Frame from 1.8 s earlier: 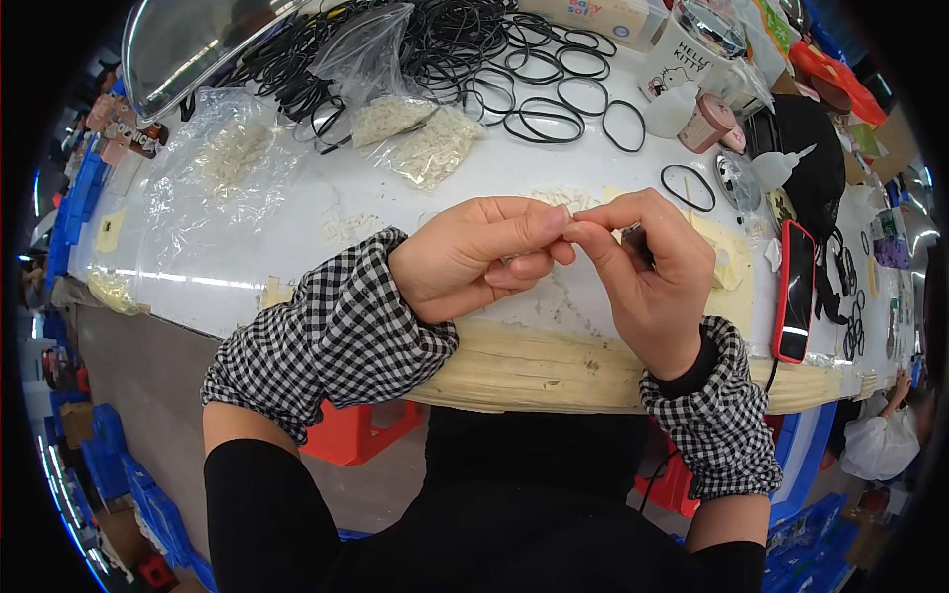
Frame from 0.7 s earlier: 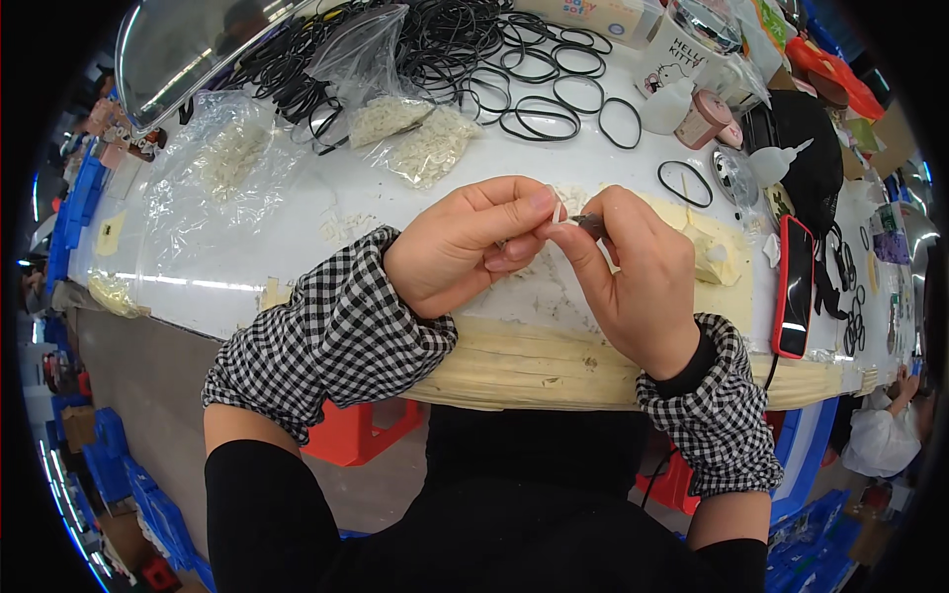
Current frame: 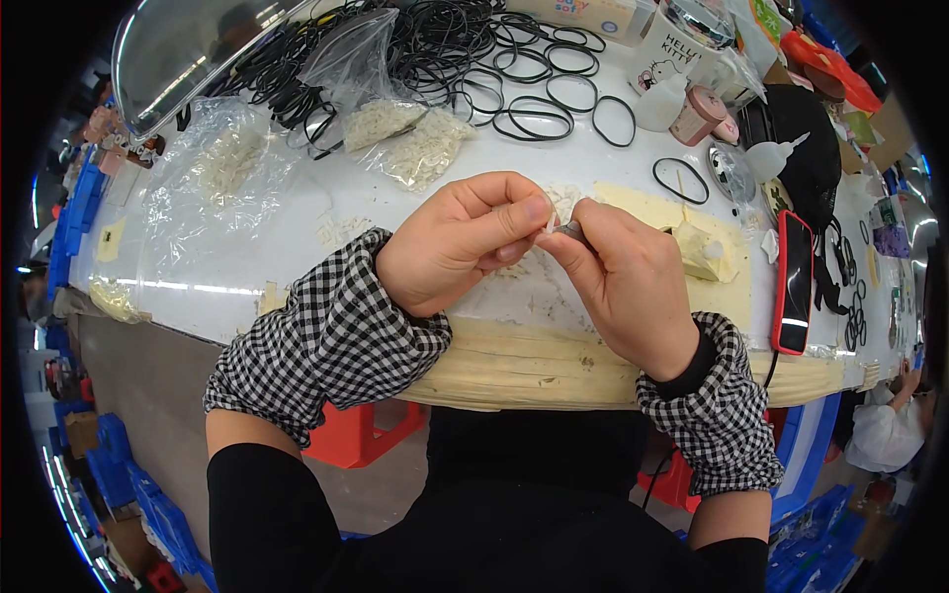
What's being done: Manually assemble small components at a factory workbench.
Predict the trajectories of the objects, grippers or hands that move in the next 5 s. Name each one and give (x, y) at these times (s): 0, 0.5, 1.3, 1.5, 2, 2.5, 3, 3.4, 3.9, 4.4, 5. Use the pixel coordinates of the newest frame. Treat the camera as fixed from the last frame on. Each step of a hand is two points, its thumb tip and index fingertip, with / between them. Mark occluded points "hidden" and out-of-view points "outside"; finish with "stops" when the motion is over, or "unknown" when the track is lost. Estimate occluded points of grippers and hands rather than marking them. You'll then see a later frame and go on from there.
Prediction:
metal craft knife: (572, 230) (573, 227) (596, 224) (605, 232) (603, 235) (605, 236) (577, 222) (571, 226) (553, 241) (565, 228) (572, 224)
handful of small white pieces: hidden hidden hidden hidden hidden hidden hidden hidden (474, 199) (476, 221) hidden
small white piece: hidden hidden (561, 212) (560, 215) (555, 213) (557, 211) (543, 220) (547, 221) (492, 179) hidden hidden
left hand: (534, 201)/(541, 225) (527, 190)/(534, 216) (539, 204)/(551, 224) (541, 203)/(552, 233) (537, 198)/(539, 225) (538, 197)/(548, 222) (530, 190)/(535, 230) (534, 196)/(538, 236) (488, 156)/(501, 167) (513, 175)/(528, 189) (534, 192)/(542, 230)
right hand: (542, 245)/(588, 245) (546, 242)/(590, 242) (569, 226)/(588, 216) (566, 226)/(587, 215) (571, 238)/(579, 221) (576, 238)/(582, 219) (535, 245)/(576, 231) (539, 244)/(576, 238) (543, 264)/(566, 251) (556, 241)/(571, 225) (539, 242)/(576, 235)

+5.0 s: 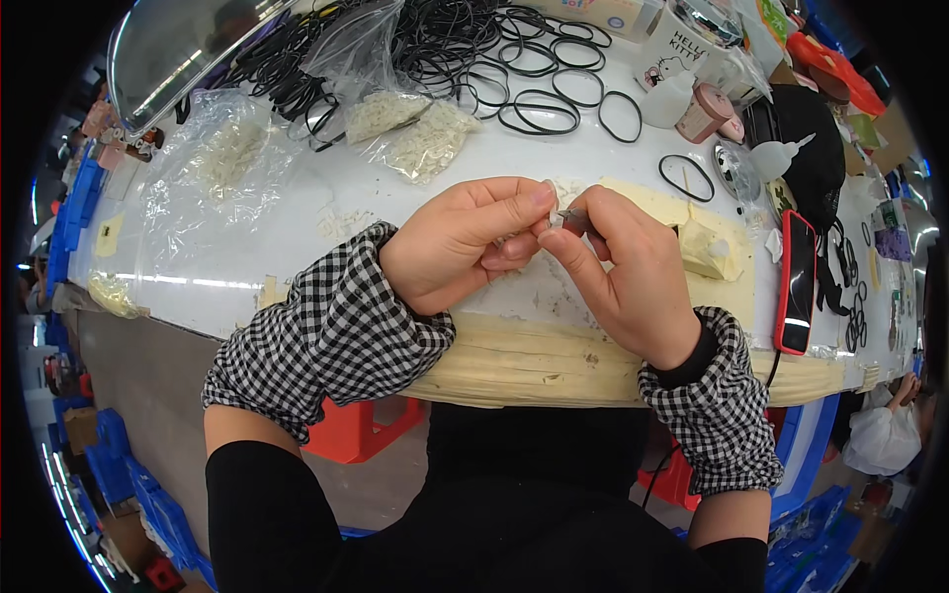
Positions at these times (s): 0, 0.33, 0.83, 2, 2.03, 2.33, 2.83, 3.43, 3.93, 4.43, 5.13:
metal craft knife: (578, 219) (579, 220) (574, 226) (553, 241) (555, 239) (593, 219) (601, 232) (597, 247) (604, 230) (523, 296) (539, 278)
handful of small white pieces: hidden hidden hidden (478, 197) (479, 198) (487, 214) (500, 242) (504, 233) (499, 214) (475, 192) (395, 203)
small white piece: hidden hidden hidden hidden hidden (566, 208) (557, 214) (546, 216) hidden hidden hidden
right hand: (545, 237)/(581, 230) (547, 236)/(587, 237) (546, 239)/(585, 250) (558, 251)/(566, 236) (560, 249)/(569, 234) (577, 224)/(588, 209) (576, 230)/(580, 208) (580, 239)/(568, 217) (580, 231)/(574, 212) (531, 305)/(537, 287) (545, 293)/(548, 272)

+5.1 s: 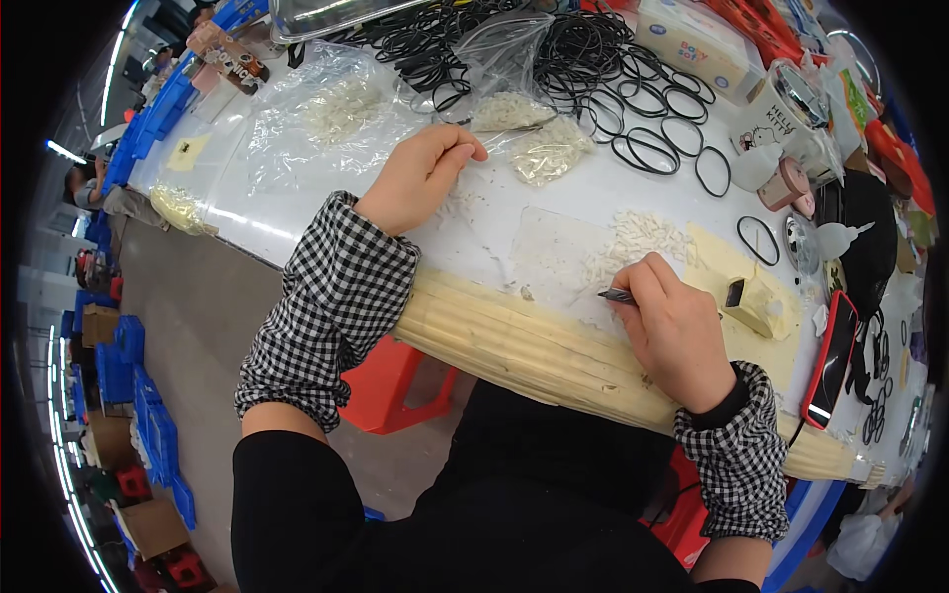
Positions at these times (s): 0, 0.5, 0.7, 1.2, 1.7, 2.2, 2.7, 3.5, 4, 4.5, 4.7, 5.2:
metal craft knife: (620, 296) (629, 290) (630, 287) (642, 280) (693, 268) (730, 278) (746, 272) (730, 287) (691, 269) (674, 277) stops
handful of small white pieces: (511, 195) (461, 190) stops
small white piece: hidden hidden hidden hidden hidden hidden (700, 245) (675, 252) (664, 254) (661, 267) stops
left hand: (464, 150)/(474, 154) (462, 148)/(466, 168) (445, 118)/(450, 171) outside/(739, 578) outside/(726, 573) (661, 278)/(669, 273) (682, 235)/(694, 251) (658, 238)/(667, 245) (660, 230)/(658, 251) (661, 239)/(657, 257) stops
right hand: (621, 311)/(630, 293) (627, 301)/(638, 284) (628, 299)/(639, 282) (629, 281)/(638, 267) (668, 263)/(675, 255) (700, 252)/(695, 240) (711, 249)/(708, 240) (677, 268)/(693, 262) (645, 285)/(685, 274) (644, 286)/(680, 288) (645, 279)/(680, 287) (642, 288)/(682, 295)

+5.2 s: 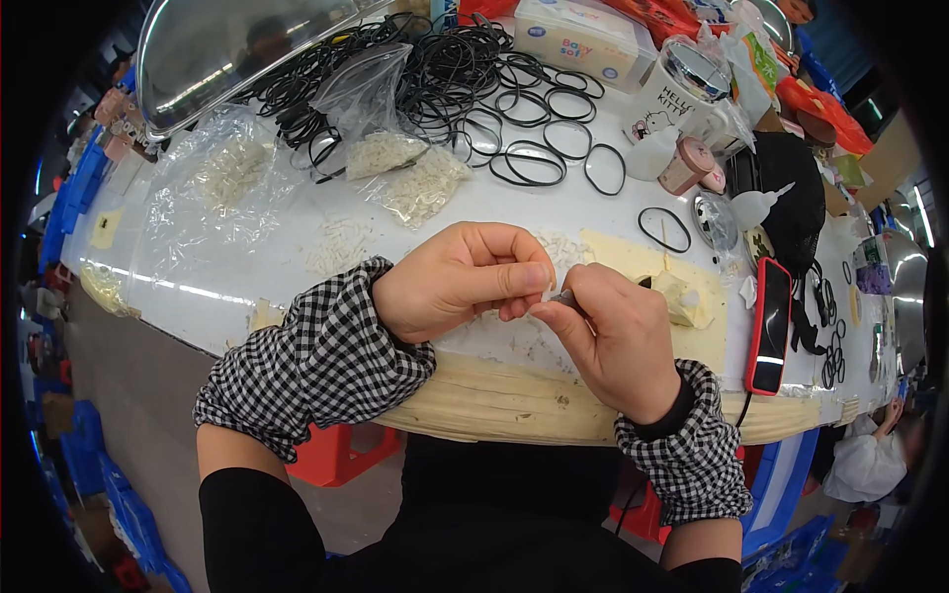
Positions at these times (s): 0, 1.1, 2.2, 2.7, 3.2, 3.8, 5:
metal craft knife: (566, 298) (559, 300) (581, 303) (581, 300) (597, 316) (614, 331) (591, 312)
left hand: (537, 270)/(544, 283) (474, 200)/(490, 197) (493, 209)/(507, 213) (532, 265)/(557, 276) (531, 264)/(544, 279) (531, 275)/(549, 274) (532, 272)/(540, 271)
right hand: (531, 315)/(578, 312) (591, 296)/(592, 249) (598, 307)/(602, 301) (575, 301)/(577, 271) (572, 296)/(570, 275) (574, 288)/(566, 265) (558, 311)/(560, 297)

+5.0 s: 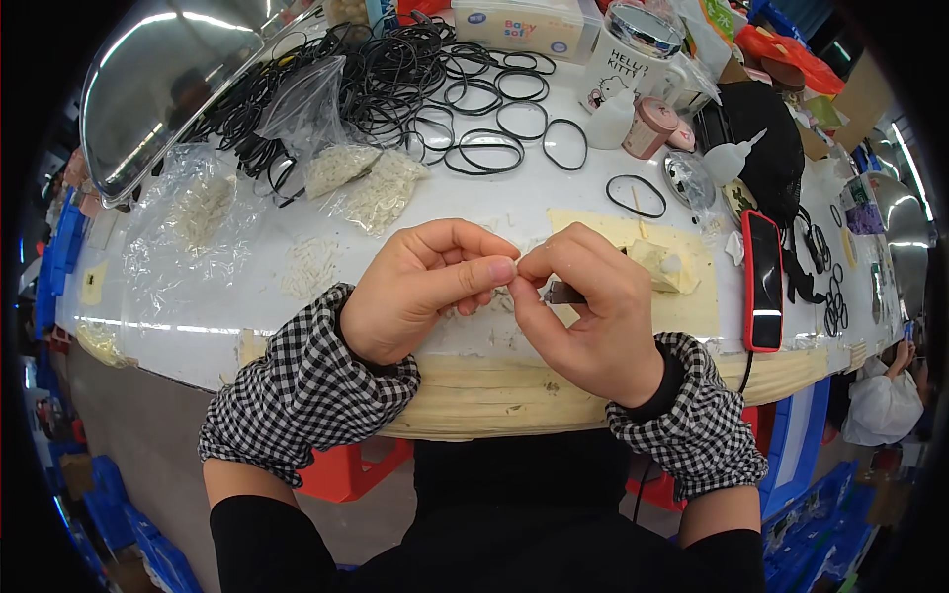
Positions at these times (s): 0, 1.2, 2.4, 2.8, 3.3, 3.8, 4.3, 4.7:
metal craft knife: (564, 294) (529, 277) (526, 288) (526, 288) (543, 285) (622, 315) (571, 314) (542, 329)
small white piece: (517, 264) (508, 281) (508, 292) (508, 294) (506, 281) hidden hidden hidden
left hand: (496, 262)/(506, 259) (496, 257)/(503, 281) (492, 265)/(501, 287) (493, 266)/(500, 287) (494, 257)/(505, 279) (482, 243)/(501, 241) (468, 228)/(486, 241) (465, 216)/(482, 235)
right hand: (529, 297)/(529, 283) (500, 299)/(542, 284) (499, 315)/(537, 294) (499, 315)/(537, 293) (510, 302)/(549, 296) (624, 315)/(619, 298) (594, 315)/(591, 303) (566, 325)/(559, 303)

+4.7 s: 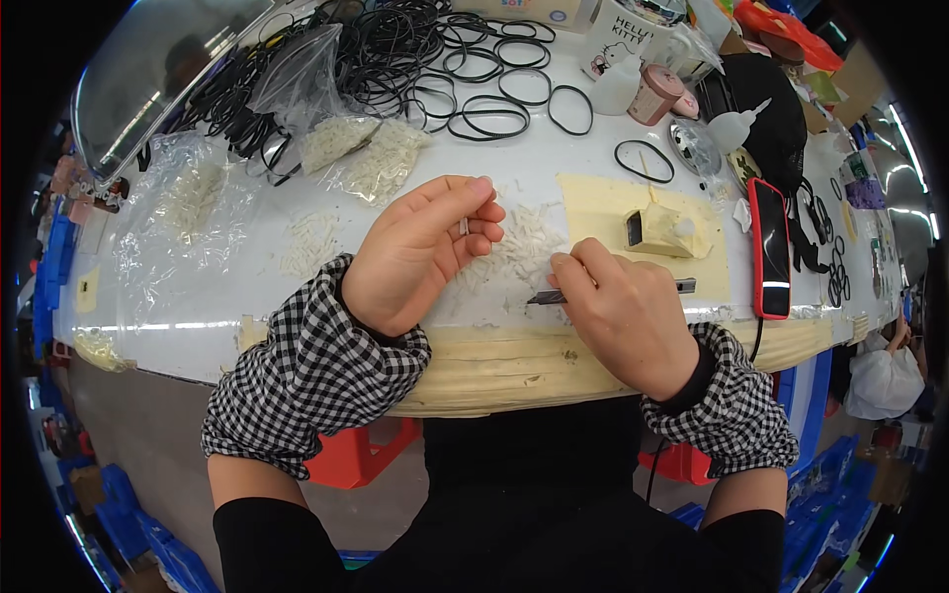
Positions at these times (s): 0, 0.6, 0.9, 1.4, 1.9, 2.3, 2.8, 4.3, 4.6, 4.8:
metal craft knife: (556, 296) (576, 234) (573, 253) (558, 237) (551, 246) (566, 235) (560, 240) (548, 239) stops
small white piece: hidden (532, 218) (526, 220) (529, 231) (531, 246) (474, 204) hidden hidden hidden hidden
left hand: (474, 181)/(492, 200) (511, 215)/(522, 235) (509, 215)/(521, 234) (512, 216)/(523, 236) (517, 229)/(520, 248) (468, 182)/(474, 210) (506, 215)/(515, 219) (510, 217)/(518, 236) stops
right hand: (580, 292)/(572, 269) (565, 239)/(556, 215) (559, 250)/(545, 222) (530, 262)/(564, 243) (527, 270)/(566, 254) (548, 259)/(573, 245) (554, 255)/(562, 234) (520, 260)/(560, 249) stops

